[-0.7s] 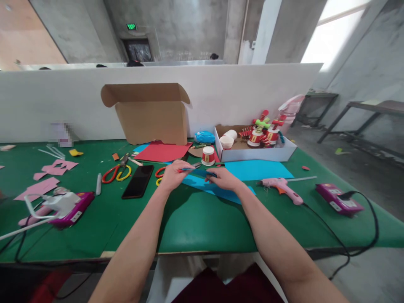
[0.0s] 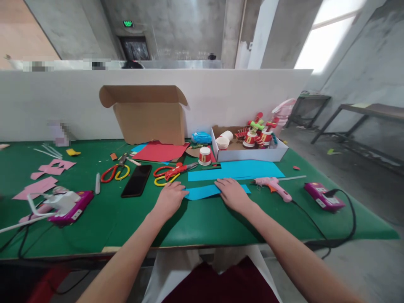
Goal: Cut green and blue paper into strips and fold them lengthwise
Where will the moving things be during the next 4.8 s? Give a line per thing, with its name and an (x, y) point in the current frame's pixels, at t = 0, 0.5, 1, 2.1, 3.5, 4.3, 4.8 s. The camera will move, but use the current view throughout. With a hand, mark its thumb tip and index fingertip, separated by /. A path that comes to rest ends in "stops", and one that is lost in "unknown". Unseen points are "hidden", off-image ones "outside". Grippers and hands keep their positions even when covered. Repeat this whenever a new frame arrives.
blue paper strip: (210, 191) (209, 203) (211, 205) (210, 203) (210, 202) stops
left hand: (182, 193)/(188, 195) (189, 203)/(196, 199) (189, 211)/(193, 208) (190, 200)/(188, 205) stops
right hand: (220, 192)/(211, 184) (210, 205)/(202, 200) (215, 208)/(210, 206) (212, 200)/(215, 203) (213, 198)/(215, 200) (206, 205)/(204, 206) (205, 206)/(205, 209)

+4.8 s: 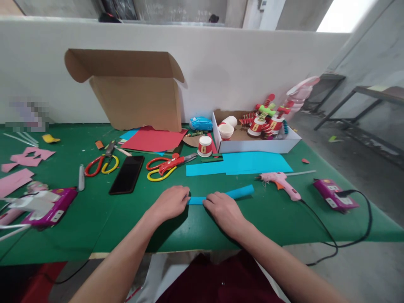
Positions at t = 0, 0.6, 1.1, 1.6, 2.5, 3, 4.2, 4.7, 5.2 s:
left hand: (188, 197)/(185, 202) (188, 195)/(187, 200) (188, 195)/(187, 200) (191, 211)/(204, 204) (202, 216)/(214, 203) (205, 216)/(214, 204) (208, 217)/(219, 205) stops
right hand: (205, 205)/(205, 207) (204, 203)/(204, 206) (203, 204)/(198, 200) (202, 204)/(201, 203) (238, 199)/(239, 204) (241, 202)/(245, 206) (250, 204)/(252, 206) (250, 202)/(251, 205) (250, 201)/(243, 192)

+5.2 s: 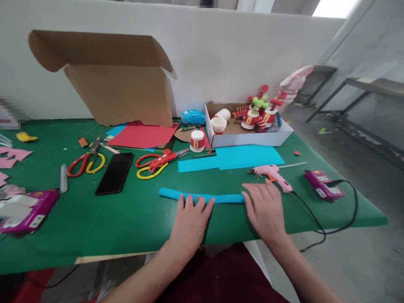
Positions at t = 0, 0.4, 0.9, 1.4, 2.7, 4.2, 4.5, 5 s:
left hand: (202, 213)/(213, 199) (202, 213)/(212, 199) (200, 213)/(211, 200) (201, 214)/(210, 200) (158, 200)/(157, 206) (201, 230)/(187, 198) (214, 236)/(198, 200) (158, 218)/(149, 201)
right hand: (243, 195)/(237, 185) (209, 239)/(211, 201) (217, 234)/(216, 200) (205, 184)/(193, 175) (179, 202)/(170, 187) (198, 227)/(191, 197) stops

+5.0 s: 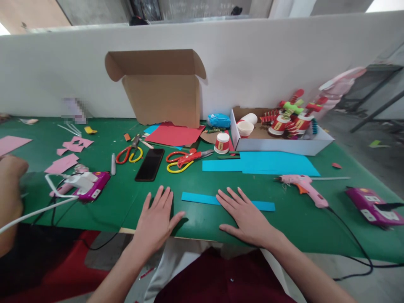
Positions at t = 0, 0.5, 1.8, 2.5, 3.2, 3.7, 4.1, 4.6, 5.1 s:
blue paper strip: (227, 201) (231, 205) (233, 143) (239, 144) (217, 156) (215, 160) (216, 158) (215, 160) (215, 166)
left hand: (183, 210)/(176, 193) (190, 201)/(188, 201) (219, 165)/(214, 172) (216, 168)/(213, 173) (218, 162)/(215, 170) (221, 163)/(216, 170) (221, 164)/(216, 171) (221, 164)/(216, 171) (222, 171)/(216, 176)
right hand: (219, 227)/(214, 196) (224, 225)/(217, 206) (224, 148)/(215, 151) (233, 145)/(225, 149) (217, 152)/(210, 159) (214, 153)/(210, 159) (215, 152)/(211, 158) (215, 153)/(211, 160) (224, 148)/(222, 153)

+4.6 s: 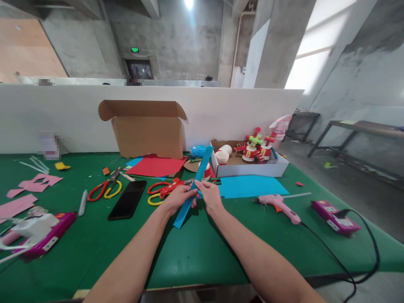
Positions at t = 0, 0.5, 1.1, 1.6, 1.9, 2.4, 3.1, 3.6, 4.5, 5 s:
blue paper strip: (196, 185) (196, 191) (199, 195) (198, 197) (194, 187) (187, 197) (208, 178) (219, 170) (211, 170) (211, 171)
left hand: (201, 189)/(198, 197) (202, 195)/(198, 202) (203, 201)/(198, 209) (202, 203)/(197, 212) (199, 193)/(196, 201) (199, 188)/(197, 195) (201, 199)/(200, 207) (200, 197)/(201, 203) (198, 189)/(194, 195) (200, 191)/(194, 198)
right hand: (195, 178)/(193, 186) (203, 173)/(202, 179) (220, 164)/(218, 171) (226, 162)/(225, 167) (224, 160)/(215, 166) (193, 182)/(196, 189) (217, 167)/(218, 172) (228, 161)/(228, 167) (190, 186)/(193, 195) (198, 176)/(193, 183)

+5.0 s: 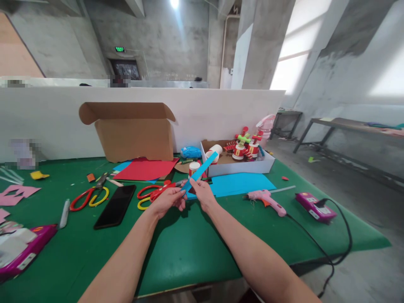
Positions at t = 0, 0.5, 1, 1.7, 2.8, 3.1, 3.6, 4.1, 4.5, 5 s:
blue paper strip: (201, 171) (210, 169) (213, 174) (204, 170) (198, 178) (192, 176) (176, 185) (173, 183) (167, 182) (165, 180)
left hand: (190, 191)/(185, 199) (191, 195)/(185, 203) (188, 197)/(182, 206) (173, 181)/(171, 187) (178, 178)/(173, 192) (174, 176)/(172, 191) (180, 180)/(175, 196) (178, 179)/(174, 195) (173, 177)/(169, 194) (172, 176)/(169, 193)
right hand: (188, 177)/(184, 184) (209, 162)/(204, 170) (237, 153)/(231, 163) (241, 153)/(235, 160) (184, 178)/(188, 189) (189, 174)/(190, 186) (182, 182)/(188, 193) (189, 174)/(193, 187) (201, 167)/(203, 179) (191, 180)/(196, 184)

